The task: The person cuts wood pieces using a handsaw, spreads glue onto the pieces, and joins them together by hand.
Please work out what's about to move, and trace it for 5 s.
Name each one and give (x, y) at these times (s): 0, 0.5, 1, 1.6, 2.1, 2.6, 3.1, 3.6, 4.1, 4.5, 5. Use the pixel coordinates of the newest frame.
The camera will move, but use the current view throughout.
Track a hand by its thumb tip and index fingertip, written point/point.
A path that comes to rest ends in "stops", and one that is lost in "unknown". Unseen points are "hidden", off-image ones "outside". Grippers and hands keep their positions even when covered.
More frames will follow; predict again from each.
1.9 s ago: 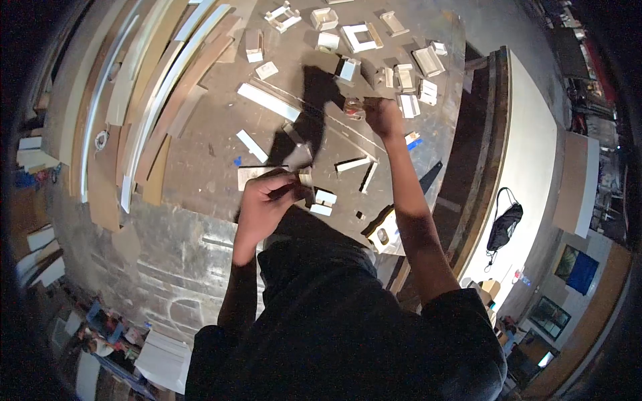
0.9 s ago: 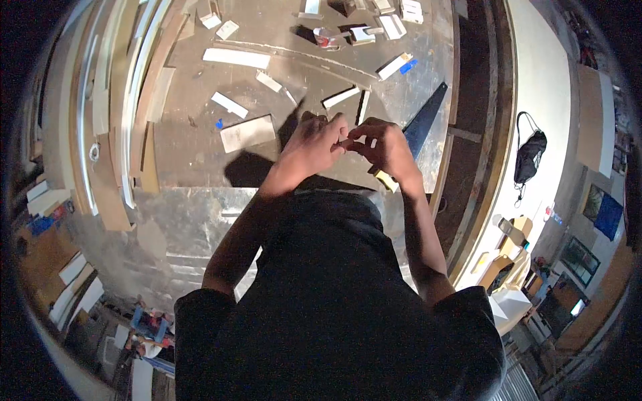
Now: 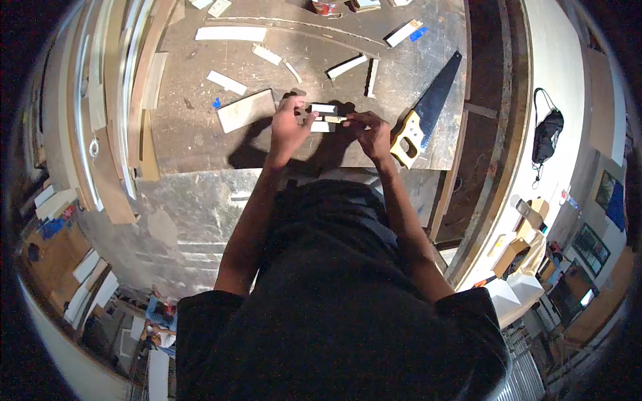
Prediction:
left hand: (316, 113)/(304, 97) (324, 118)/(307, 99) (325, 118)/(306, 98) (325, 118)/(307, 96) (324, 118)/(311, 99) (325, 135)/(328, 103) (327, 133)/(331, 105) (327, 133)/(332, 107) (315, 117)/(322, 103) stops

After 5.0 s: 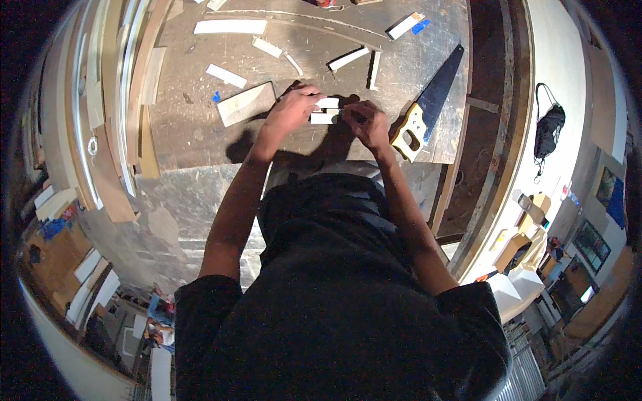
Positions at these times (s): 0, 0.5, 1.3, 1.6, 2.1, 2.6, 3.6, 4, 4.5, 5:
thin wooden strip: (335, 112) (334, 113) (331, 113) (333, 112) (335, 114) (335, 114) (335, 113) (336, 124) stops
left hand: (316, 107)/(325, 96) (315, 104)/(323, 96) (312, 105)/(314, 102) (311, 106)/(312, 104) (316, 109)/(321, 97) (313, 108)/(315, 92) (313, 114)/(309, 105) (319, 101)/(321, 94) (315, 107)/(310, 101) (320, 107)/(314, 100)
right hand: (346, 117)/(347, 110) (344, 115)/(346, 106) (337, 109)/(333, 105) (342, 109)/(336, 105) (365, 100)/(365, 92) (349, 123)/(350, 101) (342, 106)/(335, 97) (347, 107)/(344, 96) (346, 113)/(349, 109) (337, 117)/(345, 105)

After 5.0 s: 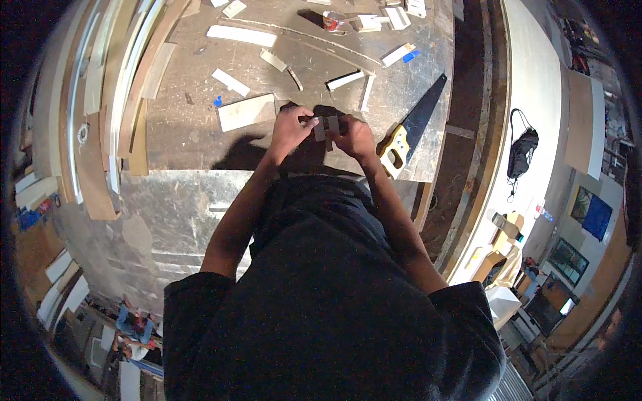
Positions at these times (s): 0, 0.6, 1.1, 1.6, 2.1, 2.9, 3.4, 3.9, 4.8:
tiny wooden block: (347, 119) (347, 119) (347, 119) (347, 119) (347, 119) (347, 119) (362, 136) (376, 153) (389, 112)
left hand: (317, 121)/(312, 114) (316, 121)/(312, 116) (315, 121)/(312, 116) (316, 121)/(312, 116) (316, 121)/(312, 115) (301, 115)/(296, 115) (307, 134)/(300, 136) (312, 132)/(308, 128) (335, 139)/(336, 125)
right hand: (331, 132)/(339, 122) (335, 131)/(341, 118) (338, 127)/(335, 116) (338, 128)/(335, 115) (332, 130)/(338, 109) (367, 128)/(370, 123) (370, 144)/(369, 139) (351, 138)/(350, 126) (350, 129)/(342, 140)

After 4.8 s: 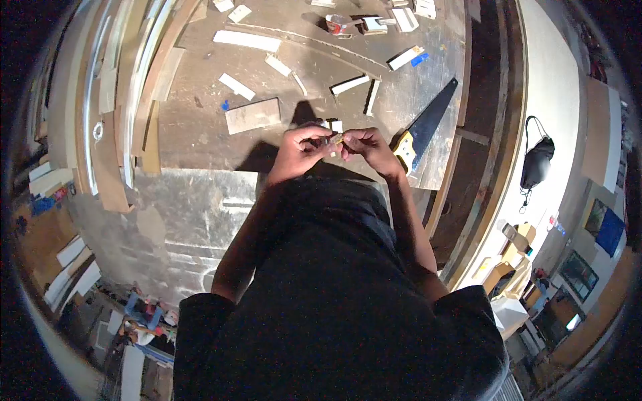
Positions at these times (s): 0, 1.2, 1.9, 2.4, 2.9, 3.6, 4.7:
tiny wooden block: (337, 139) (329, 124) hidden hidden hidden hidden hidden
left hand: (331, 147)/(333, 133) (317, 128)/(313, 122) (320, 128)/(315, 119) (320, 129)/(314, 121) (320, 132)/(315, 121) (321, 128)/(312, 121) (319, 130)/(311, 117)
right hand: (345, 137)/(338, 148) (335, 126)/(332, 121) (333, 134)/(330, 122) (332, 133)/(335, 124) (317, 129)/(328, 124) (335, 126)/(332, 123) (333, 130)/(334, 124)

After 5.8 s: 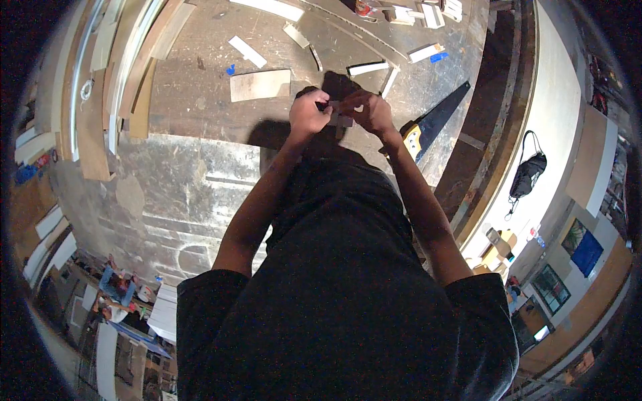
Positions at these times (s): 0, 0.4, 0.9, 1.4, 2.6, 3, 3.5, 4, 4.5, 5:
right hand: (348, 112)/(343, 106) (347, 109)/(344, 103) (346, 105)/(346, 99) (343, 104)/(345, 98) (346, 98)/(346, 93) (343, 101)/(345, 96) (347, 111)/(345, 99) stops

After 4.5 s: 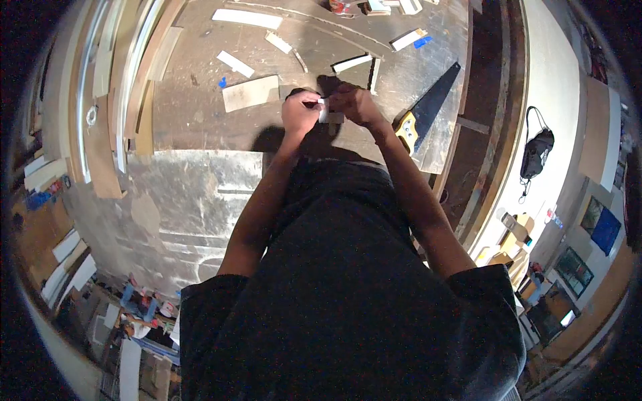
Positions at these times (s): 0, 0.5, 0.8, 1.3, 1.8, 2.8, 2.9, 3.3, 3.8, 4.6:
white-faced wooden block assembly: (330, 112) (330, 113) (330, 112) (332, 112) (332, 113) (355, 97) (359, 98) (364, 106) (364, 114) (346, 116)
thin wooden strip: (332, 125) (333, 125) (332, 125) (332, 125) (332, 125) (369, 104) (375, 105) (385, 110) (387, 117) (358, 134)
tiny wooden block: hidden hidden hidden hidden (335, 103) (350, 85) (353, 85) (356, 92) (352, 96) (343, 104)
left hand: (321, 104)/(319, 97) (323, 105)/(318, 98) (322, 105)/(318, 97) (323, 105)/(319, 98) (329, 104)/(319, 96) (332, 96)/(332, 90) (352, 124)/(338, 76) (369, 129)/(371, 88) (360, 125)/(368, 101) (334, 151)/(336, 92)
right hand: (335, 106)/(330, 99) (333, 104)/(331, 100) (334, 104)/(333, 102) (351, 102)/(350, 97) (344, 103)/(346, 101) (356, 81)/(344, 85) (357, 80)/(347, 82) (359, 86)/(354, 93) (359, 94)/(354, 102) (357, 92)/(350, 96)

